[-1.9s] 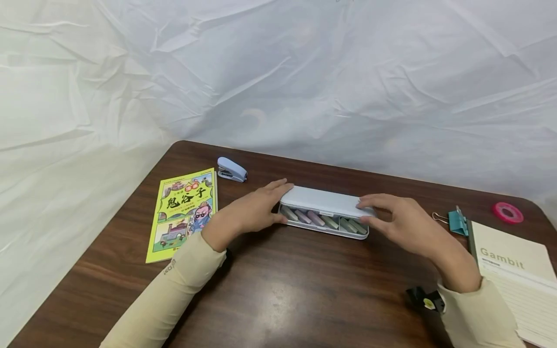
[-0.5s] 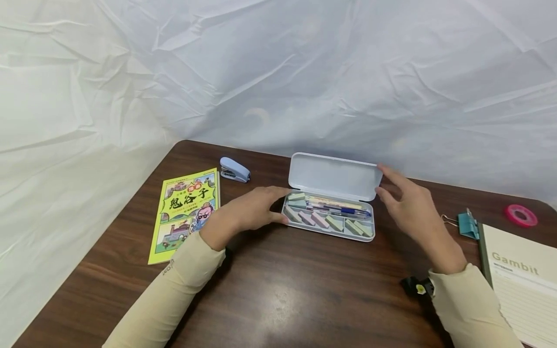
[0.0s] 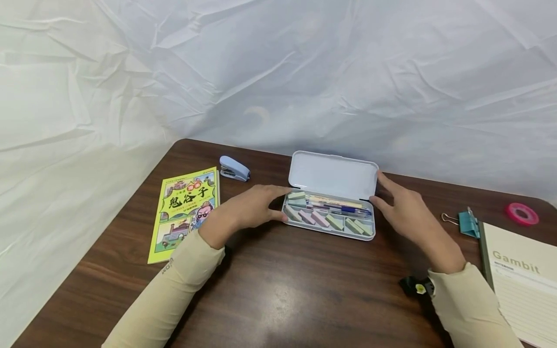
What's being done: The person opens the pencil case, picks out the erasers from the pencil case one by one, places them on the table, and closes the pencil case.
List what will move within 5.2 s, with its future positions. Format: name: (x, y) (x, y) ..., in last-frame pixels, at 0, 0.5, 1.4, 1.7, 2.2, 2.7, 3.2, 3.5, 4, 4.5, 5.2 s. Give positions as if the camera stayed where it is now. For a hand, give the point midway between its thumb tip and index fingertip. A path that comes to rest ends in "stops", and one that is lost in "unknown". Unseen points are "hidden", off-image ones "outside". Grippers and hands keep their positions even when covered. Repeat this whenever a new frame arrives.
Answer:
pale green eraser: (365, 228) (365, 228) (365, 228) (365, 228) (365, 228) (361, 226) (362, 225) (363, 224) (368, 216) (393, 211) (391, 216)
right hand: (379, 184) (376, 190) (379, 192) (373, 208) (366, 226) (367, 228) (368, 226) (368, 224) (375, 218) (401, 213) (400, 221)

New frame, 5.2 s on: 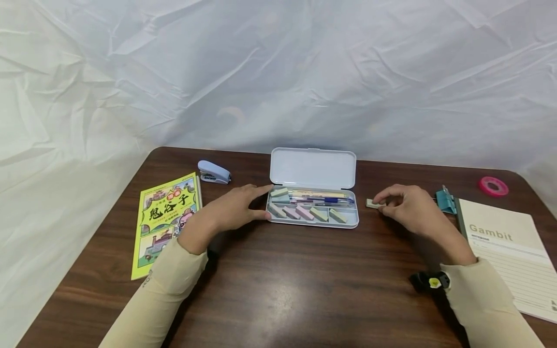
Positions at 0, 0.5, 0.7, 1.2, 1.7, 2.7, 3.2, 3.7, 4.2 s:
pale green eraser: (337, 217) (337, 217) (337, 217) (337, 217) (337, 217) (336, 216) (339, 210) (376, 197) (399, 201)
right hand: (382, 207) (383, 208) (380, 208) (355, 208) (342, 216) (341, 217) (345, 213) (384, 200) (408, 203)

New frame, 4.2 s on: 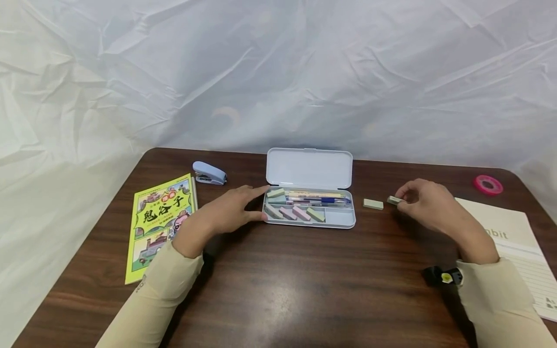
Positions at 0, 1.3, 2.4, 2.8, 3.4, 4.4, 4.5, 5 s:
pale green eraser: (315, 215) (315, 215) (315, 215) (314, 214) (314, 214) (329, 204) (342, 203) (376, 213)
right hand: (404, 202) (402, 211) (319, 214) (317, 214) (317, 216) (336, 206) (350, 205) (384, 215)

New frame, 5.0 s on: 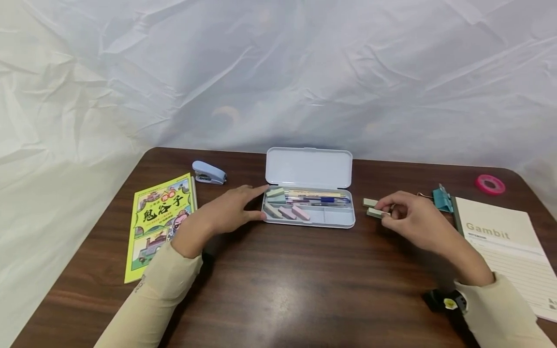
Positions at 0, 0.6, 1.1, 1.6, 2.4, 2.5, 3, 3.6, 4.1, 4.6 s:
right hand: (383, 215) (382, 221) (380, 225) (380, 227) (340, 218) (336, 217) (314, 212) (304, 213) (306, 215) (314, 212)

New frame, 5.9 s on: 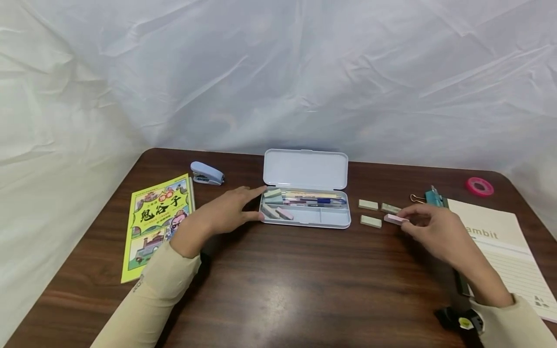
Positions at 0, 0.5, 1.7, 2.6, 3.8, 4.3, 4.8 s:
pale purple eraser: (284, 214) (284, 214) (284, 214) (284, 214) (286, 210) (331, 205) (368, 223)
right hand: (405, 222) (405, 227) (393, 225) (311, 212) (289, 214) (339, 209) (377, 226)

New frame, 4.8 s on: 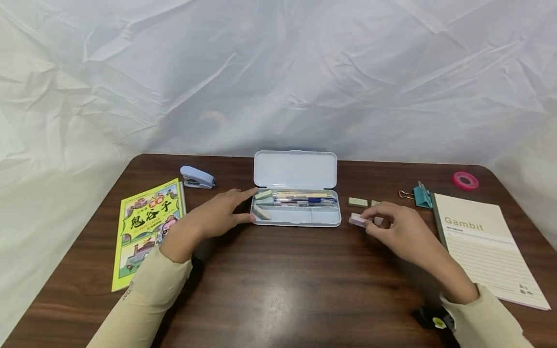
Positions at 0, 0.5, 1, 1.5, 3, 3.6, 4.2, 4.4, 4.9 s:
pale purple eraser: (358, 220) (359, 231) (358, 234) stops
pale gray-green eraser: (262, 213) (262, 213) (262, 213) (262, 213) (260, 211) (264, 208) (355, 211) (374, 221) (385, 235)
right hand: (367, 223) (368, 234) (367, 240) (365, 240) (262, 214) (271, 212) (363, 216) (383, 224) (395, 238)

